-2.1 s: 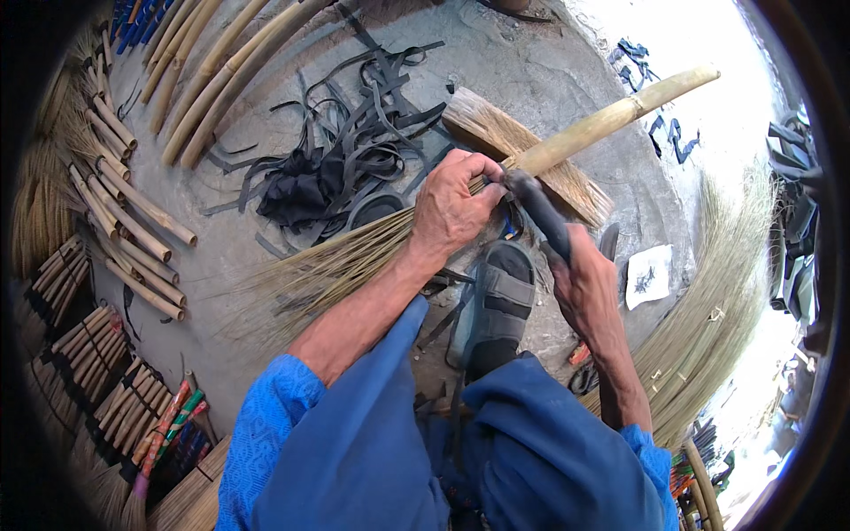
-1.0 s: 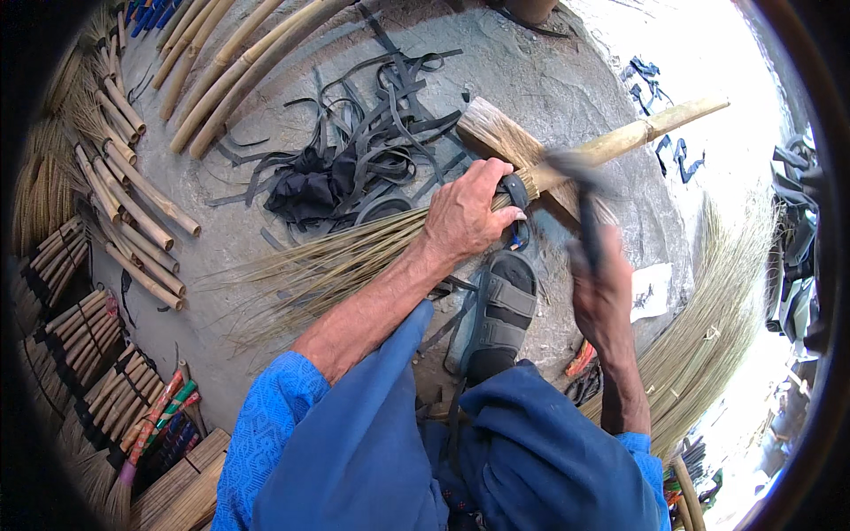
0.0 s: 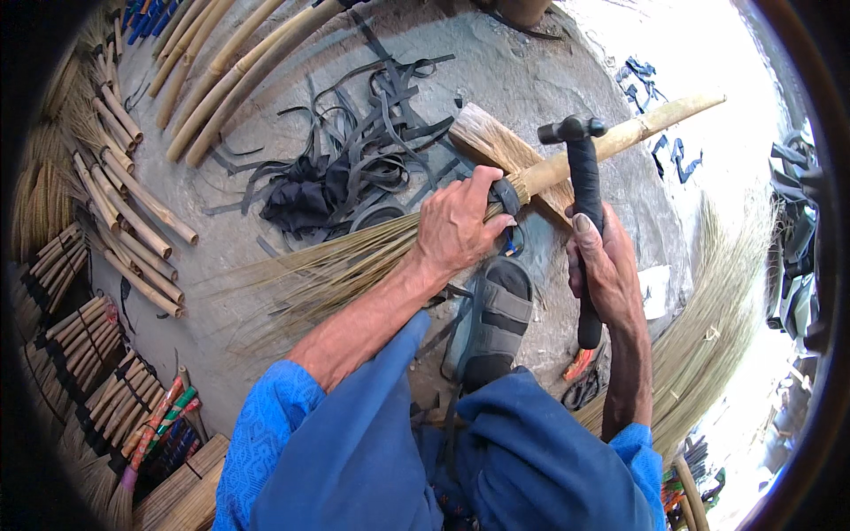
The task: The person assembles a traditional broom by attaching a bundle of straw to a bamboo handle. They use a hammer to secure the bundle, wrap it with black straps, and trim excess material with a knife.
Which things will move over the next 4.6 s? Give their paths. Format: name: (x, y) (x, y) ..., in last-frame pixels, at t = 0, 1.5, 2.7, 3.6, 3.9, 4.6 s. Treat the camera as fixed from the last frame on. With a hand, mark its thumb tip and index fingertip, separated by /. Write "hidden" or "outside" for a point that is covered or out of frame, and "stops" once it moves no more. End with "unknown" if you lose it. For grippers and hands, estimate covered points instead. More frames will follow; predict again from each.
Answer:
straw broom with bamboo handle: (518, 187) (520, 188) (487, 202) (509, 199) stops
hammer with black-wrapped handle: (586, 206) (566, 253) (550, 320) stops
wooden block: (526, 165) (526, 165) (514, 180) (520, 190) stops
left hand: (508, 222)/(493, 173) (509, 219)/(496, 171) (483, 236)/(465, 181) (499, 223)/(490, 178) stops
right hand: (579, 215)/(572, 223) (556, 284)/(563, 271) (546, 248)/(568, 200) (637, 294)/(641, 295) (640, 291)/(646, 293) (651, 290)/(654, 290)

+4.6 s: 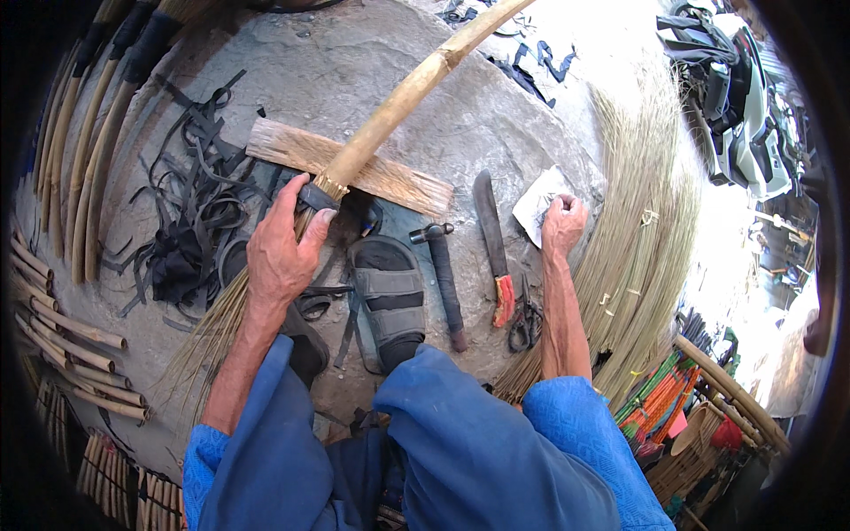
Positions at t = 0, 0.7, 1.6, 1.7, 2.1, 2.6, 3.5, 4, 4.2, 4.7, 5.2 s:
small nail: hidden hidden hidden hidden hidden hidden (351, 200) (339, 206) (332, 206) stops
left hand: (326, 212)/(304, 176) (327, 213)/(303, 177) (327, 212)/(304, 175) (327, 212)/(304, 175) (327, 213)/(303, 177) (332, 216)/(305, 174) (337, 217)/(307, 172) (333, 215)/(308, 173) (331, 217)/(318, 190) (322, 214)/(320, 200) (324, 212)/(321, 199)
right hand: (557, 200)/(561, 198) (544, 188)/(551, 188) (549, 195)/(555, 194) (550, 196)/(555, 195) (541, 193)/(549, 192) (557, 190)/(563, 188) (357, 201)/(365, 198) (344, 206)/(355, 201) (340, 208)/(349, 201) (329, 223)/(337, 211) (452, 304)/(465, 284)

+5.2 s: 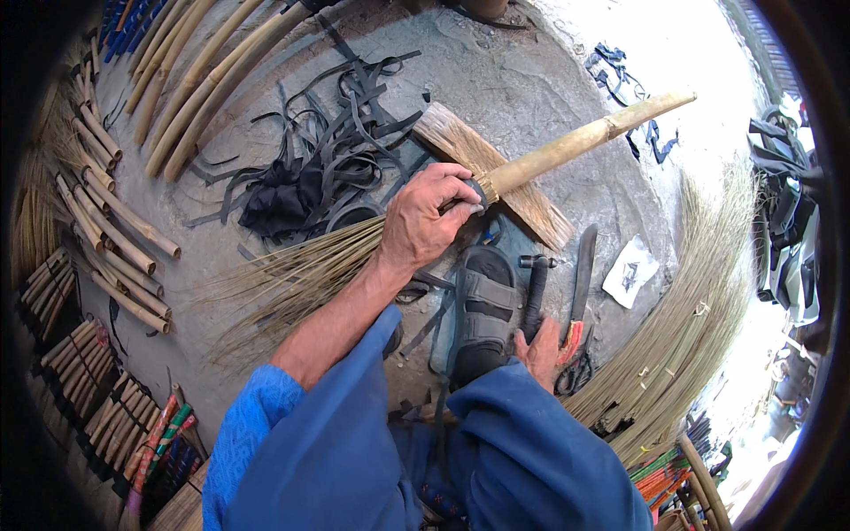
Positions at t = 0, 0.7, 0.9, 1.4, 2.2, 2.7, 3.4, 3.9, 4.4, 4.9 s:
straw broom with bamboo handle: (486, 189) (486, 185) (490, 184) (492, 183) (496, 188) (499, 188) (485, 179) (382, 213) (379, 217) (389, 199)
hammer with black-wrapped handle: (535, 299) (520, 254) (537, 256) (523, 246) (584, 266) (588, 278) (553, 303) (531, 330) stops
left hand: (470, 208)/(472, 196) (474, 209)/(473, 195) (474, 209)/(472, 195) (477, 208)/(473, 190) (479, 219)/(474, 172) (482, 219)/(477, 172) (475, 217)/(471, 166) (364, 250)/(368, 203) (375, 245)/(380, 203) (380, 228)/(386, 185)
right hand: (523, 332)/(541, 318) (515, 282)/(526, 271) (523, 282)/(533, 269) (522, 279)/(535, 274) (545, 290)/(559, 285) (544, 288)/(559, 282) (535, 320)/(534, 330) (556, 339)/(563, 336) (585, 390)/(597, 395) (576, 373)/(594, 385)

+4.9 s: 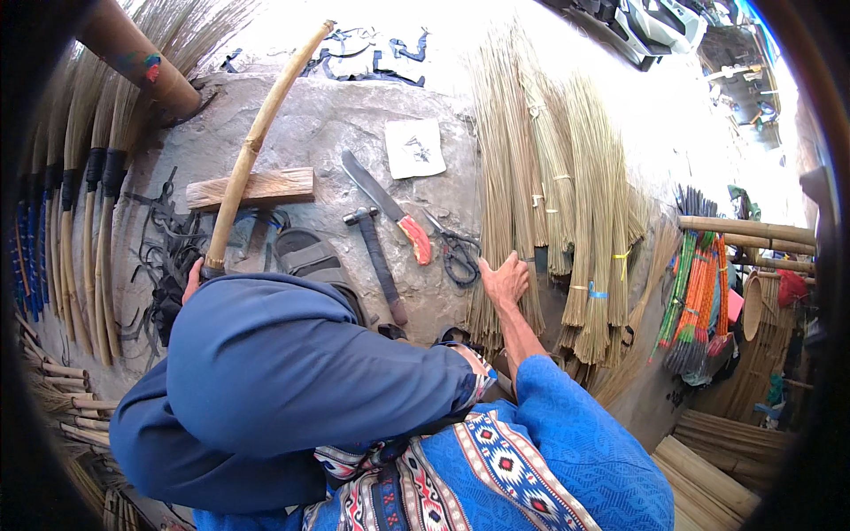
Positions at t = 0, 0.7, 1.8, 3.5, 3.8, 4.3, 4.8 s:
straw broom with bamboo handle: (215, 260) (199, 267) (218, 277) (230, 244) stops
loose bundle of straw: hidden (513, 204) (499, 207) (503, 204) (496, 205) (544, 193) (552, 195)
left hand: (219, 280)/(204, 253) (201, 293)/(187, 267) (224, 310)/(204, 285) (41, 270)/(31, 220) (236, 167)/(269, 29) (461, 101)/(462, 117) (509, 231)/(505, 257)
right hand: (485, 259)/(516, 254) (506, 250)/(516, 249) (492, 247)/(501, 244) (496, 254)/(501, 258) (490, 254)/(496, 257) (521, 253)/(523, 258) (525, 262)/(523, 264)

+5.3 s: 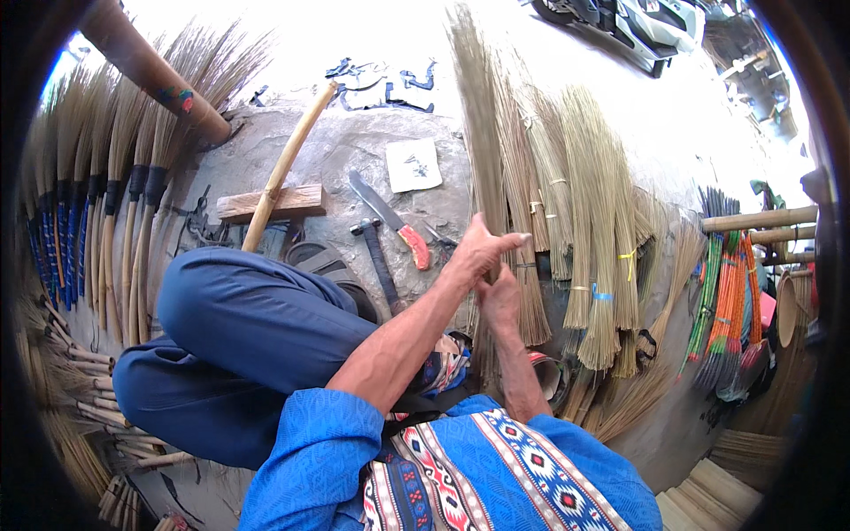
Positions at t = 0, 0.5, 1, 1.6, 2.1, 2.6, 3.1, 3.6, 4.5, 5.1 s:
loose bundle of straw: (487, 199) (454, 205) (504, 76) (228, 26) outside (349, 12) (345, 35) (330, 56) (114, 176) (92, 246)
left hand: (512, 234)/(497, 227) (481, 232)/(476, 233) (541, 99)/(531, 105) outside outside (301, 42)/(270, 17) (307, 164)/(295, 145) (304, 192)/(303, 186) (137, 136)/(153, 154) (63, 234)/(80, 238)
right hand: (471, 272)/(484, 270) (486, 251)/(510, 227) (477, 266)/(492, 239) (411, 196)/(448, 136) (287, 107)/(291, 103) (306, 98)/(310, 103) (308, 31)/(308, 45) (292, 76)/(299, 85) (223, 191)/(228, 165) (263, 134)/(268, 121)

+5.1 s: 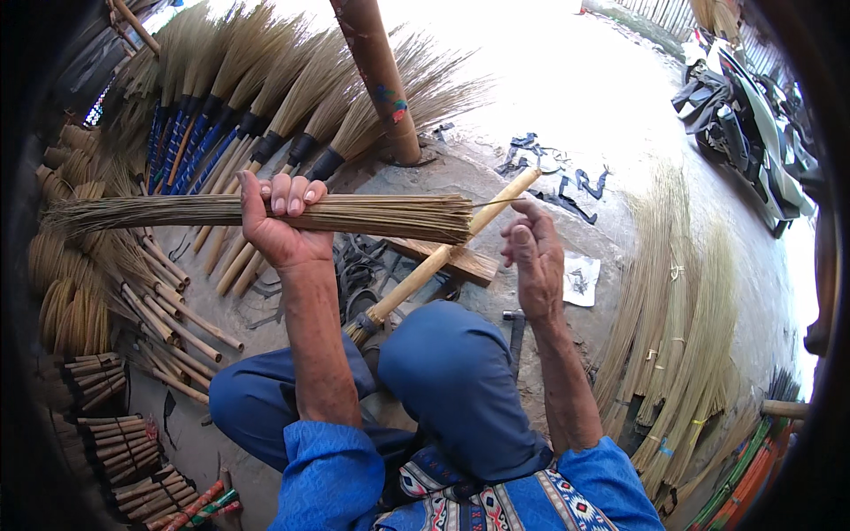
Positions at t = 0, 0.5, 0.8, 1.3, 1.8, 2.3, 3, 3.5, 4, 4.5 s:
loose bundle of straw: (272, 211) (259, 224) (261, 224) (249, 224) (257, 225) (270, 219) (315, 194) (530, 136) (656, 333) (624, 356)
single thin straw piece: (494, 203) (556, 232) hidden hidden hidden hidden hidden hidden hidden hidden
left hand: (235, 173)/(261, 195) (220, 191)/(246, 210) (236, 186)/(262, 207) (247, 189)/(271, 211) (268, 188)/(294, 220) (302, 189)/(316, 220) (361, 170)/(369, 203) (589, 169)/(566, 118) (338, 239)/(339, 218) (312, 242)/(315, 224)
right hand: (519, 223)/(513, 203) (573, 208)/(558, 213) (460, 239)/(470, 220) (517, 215)/(520, 213) (450, 255)/(453, 246) (554, 185)/(548, 171) (434, 264)/(437, 190) (491, 224)/(499, 212) (630, 366)/(634, 369) (596, 395)/(606, 396)

